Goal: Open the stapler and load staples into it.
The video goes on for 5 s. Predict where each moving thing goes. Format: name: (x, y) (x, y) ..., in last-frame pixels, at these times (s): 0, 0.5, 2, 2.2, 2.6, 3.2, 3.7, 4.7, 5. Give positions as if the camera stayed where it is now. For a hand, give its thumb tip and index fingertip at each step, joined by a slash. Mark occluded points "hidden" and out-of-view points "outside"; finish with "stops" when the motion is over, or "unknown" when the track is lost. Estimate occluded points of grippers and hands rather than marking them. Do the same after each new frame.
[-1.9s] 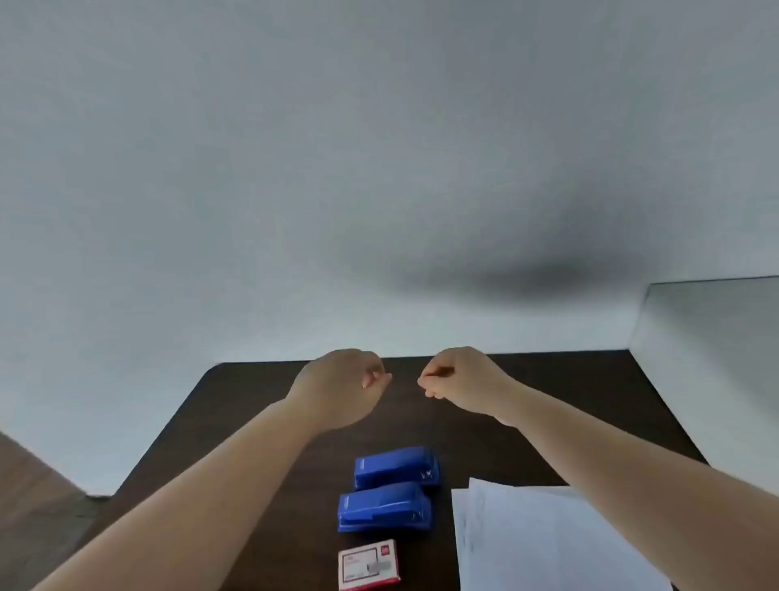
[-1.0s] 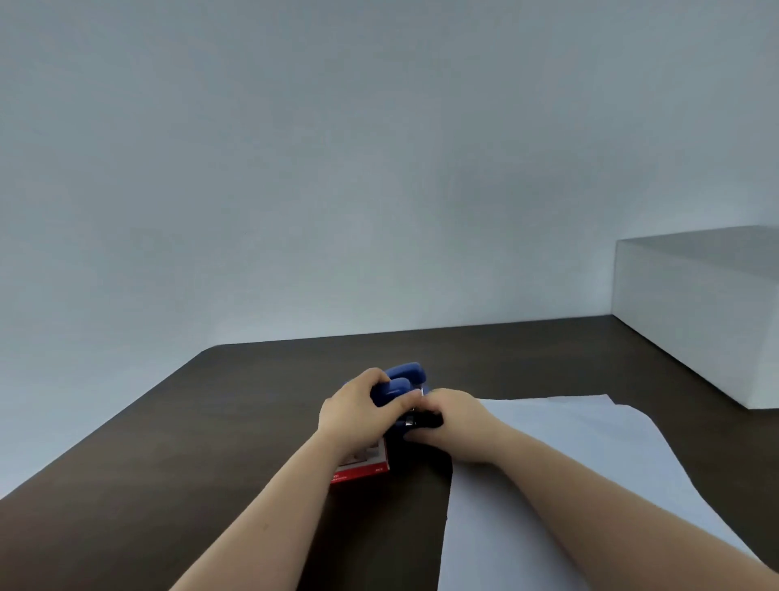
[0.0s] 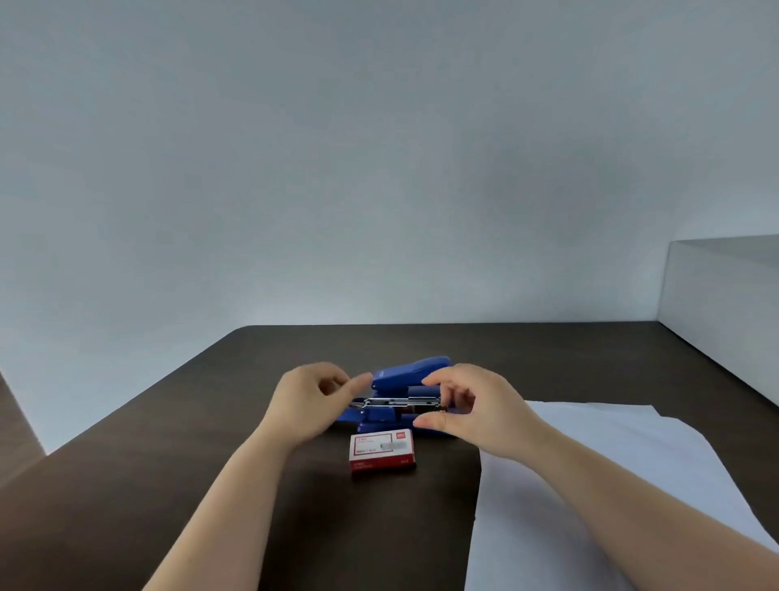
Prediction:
red and white staple box: (381, 451) (388, 445) (390, 449) (390, 450) (397, 456) stops
strip of staples: hidden hidden (424, 438) (420, 433) (422, 398) (413, 387) (422, 397) hidden hidden
left hand: (367, 372)/(356, 394) (395, 465)/(391, 432) (384, 465)/(381, 433) (383, 463)/(383, 429) (418, 402)/(422, 398) (410, 391)/(419, 376) (357, 370)/(364, 355) (353, 377)/(362, 366) (322, 411)/(345, 393)
right hand: (415, 418)/(417, 377) (403, 455)/(402, 432) (419, 426)/(414, 435) (417, 422)/(411, 427) (427, 400)/(417, 403) (419, 390)/(408, 380) (428, 397)/(416, 392) (425, 407)/(409, 396) (423, 407)/(414, 400)

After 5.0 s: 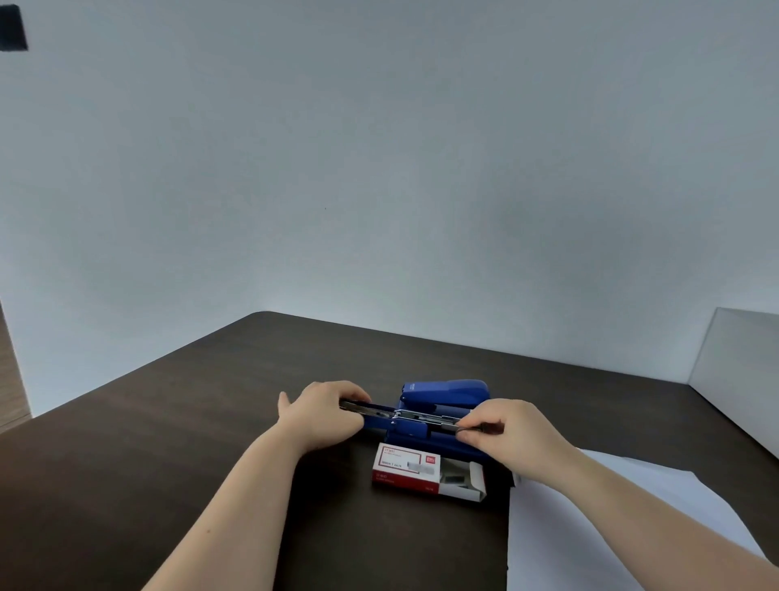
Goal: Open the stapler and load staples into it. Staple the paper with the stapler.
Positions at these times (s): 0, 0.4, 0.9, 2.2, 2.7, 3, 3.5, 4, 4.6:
blue stapler: (414, 429) (420, 428) (464, 426) (465, 436) (468, 437) (473, 442) (470, 445) (454, 449) (450, 449)
white paper sheet: (627, 526) (627, 526) (627, 526) (634, 532) (634, 536) (624, 526) (617, 524) (611, 533) (613, 535)
left hand: (351, 415)/(376, 401) (349, 387)/(370, 358) (478, 410)/(478, 370) (485, 439)/(497, 410) (498, 424)/(500, 415) (503, 408)/(494, 444) (514, 362)/(489, 404) (487, 406)/(492, 384) (477, 423)/(477, 426)
right hand: (458, 432)/(448, 422) (470, 437)/(462, 419) (530, 408)/(523, 412) (512, 403)/(507, 392) (512, 399)/(514, 403) (510, 384)/(513, 391) (509, 383)/(510, 389) (507, 391)/(509, 400) (500, 397)/(506, 409)

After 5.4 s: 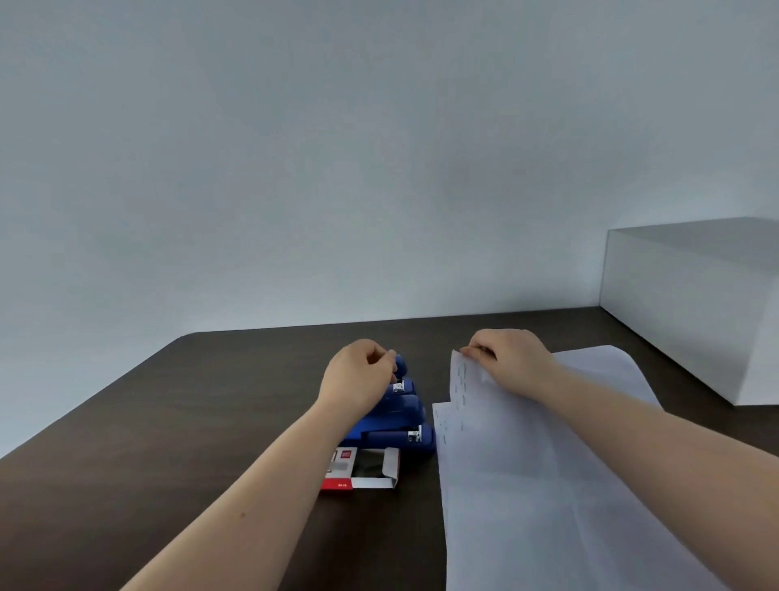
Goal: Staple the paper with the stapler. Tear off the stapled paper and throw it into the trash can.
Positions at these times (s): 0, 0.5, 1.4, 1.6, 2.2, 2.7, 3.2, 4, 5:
white paper sheet: (566, 463) (560, 451) (491, 287) (502, 308) (521, 319) (640, 372) outside outside outside
left hand: (391, 346)/(397, 367) (455, 371)/(444, 388) (395, 298)/(363, 293) (405, 326)/(406, 333) (456, 306)/(460, 307) (438, 299)/(460, 318) (679, 477)/(708, 548) outside outside
right hand: (464, 343)/(480, 358) (473, 307)/(475, 304) (569, 322)/(544, 299) (580, 346)/(555, 323) (543, 403)/(547, 256) (654, 329)/(754, 352) outside outside outside

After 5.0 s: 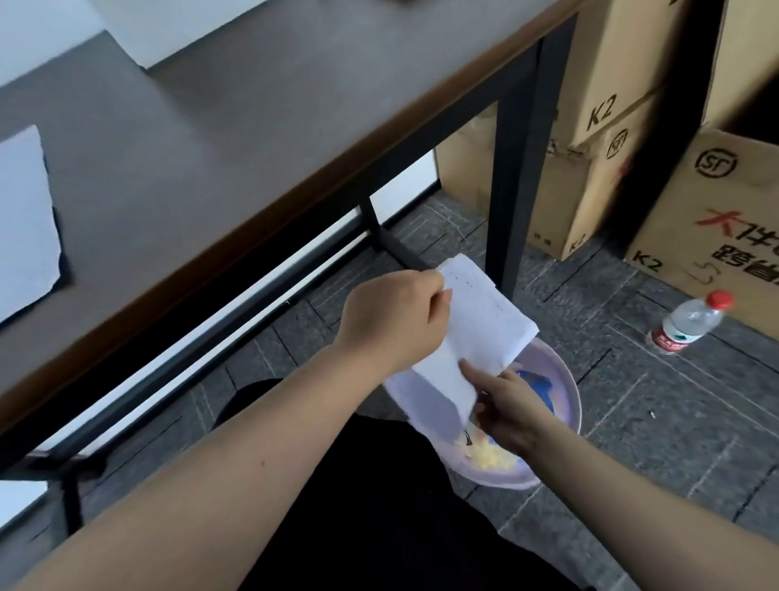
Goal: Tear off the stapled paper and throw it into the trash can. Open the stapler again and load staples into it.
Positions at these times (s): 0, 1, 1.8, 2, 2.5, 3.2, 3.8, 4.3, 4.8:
white paper sheet: (460, 345) (488, 403) hidden hidden hidden hidden hidden hidden hidden
left hand: (450, 280)/(427, 301) (469, 271)/(444, 297) outside outside outside outside outside outside outside
right hand: (460, 364)/(450, 356) (495, 359)/(517, 360) outside outside outside outside outside outside outside

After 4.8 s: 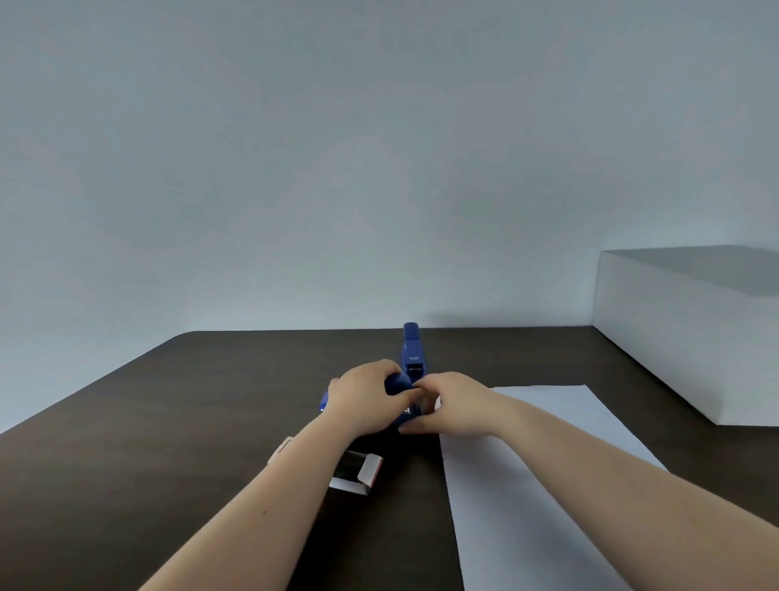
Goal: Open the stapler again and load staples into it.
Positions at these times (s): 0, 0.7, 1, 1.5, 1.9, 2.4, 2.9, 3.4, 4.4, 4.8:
blue stapler: (380, 403) (356, 412) (357, 417) (339, 415) (314, 425) (314, 425) (314, 425) (314, 425) (314, 425) (335, 421)
strip of staples: hidden (350, 470) (350, 470) (350, 470) (358, 471) (358, 438) (373, 382) (385, 391) (385, 401) hidden
left hand: (420, 386)/(400, 383) (267, 350)/(285, 352) (251, 399)/(273, 379) (284, 388)/(300, 376) (333, 377)/(345, 372) (345, 392)/(360, 386) (370, 380)/(377, 378) (341, 352)/(346, 353) (336, 362)/(341, 364) (339, 375)/(329, 388)
right hand: (399, 425)/(414, 411) (397, 425)/(407, 405) (399, 430)/(412, 410) (393, 416)/(402, 388) (359, 456)/(357, 454) (358, 421)/(358, 432) (381, 383)/(379, 378) (391, 390)/(381, 380) (397, 403)/(382, 395) (394, 405)/(382, 402)

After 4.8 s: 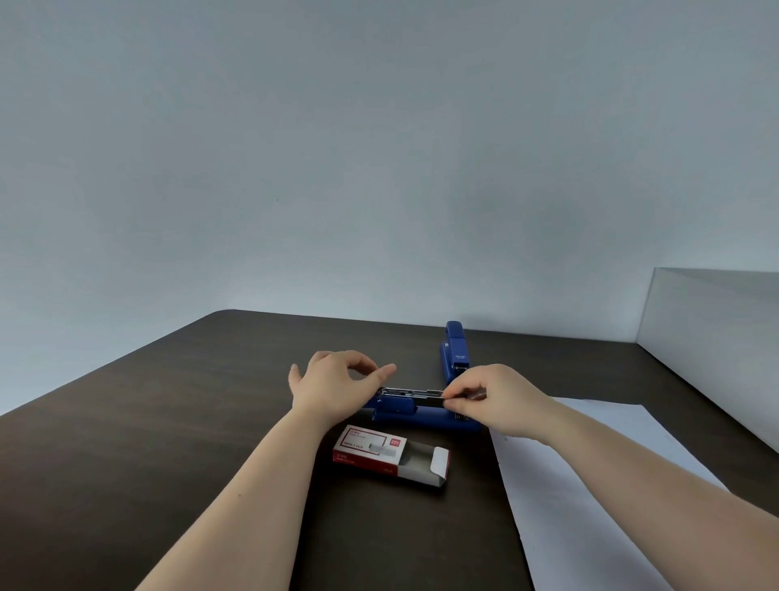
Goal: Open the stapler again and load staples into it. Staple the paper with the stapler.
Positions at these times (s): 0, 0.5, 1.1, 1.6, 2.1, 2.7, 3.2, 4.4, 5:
blue stapler: (407, 408) (416, 403) (457, 394) (460, 396) (450, 403) (449, 406) (446, 403) (445, 406) (460, 403)
white paper sheet: (623, 497) (623, 497) (623, 497) (636, 503) (626, 484) (643, 477) (600, 479) (600, 501) (652, 491)
left hand: (392, 364)/(378, 377) (363, 407)/(351, 365) (454, 338)/(443, 311) (463, 390)/(463, 364) (462, 396)/(468, 374) (466, 380)/(470, 371) (468, 314)/(463, 341) (480, 381)/(484, 395) (479, 337)/(490, 360)
right hand: (446, 401)/(432, 396) (461, 400)/(450, 389) (497, 378)/(482, 365) (527, 387)/(537, 389) (508, 371)/(526, 389) (507, 378)/(530, 390) (491, 378)/(496, 390) (507, 392)/(498, 392) (533, 371)/(544, 386)

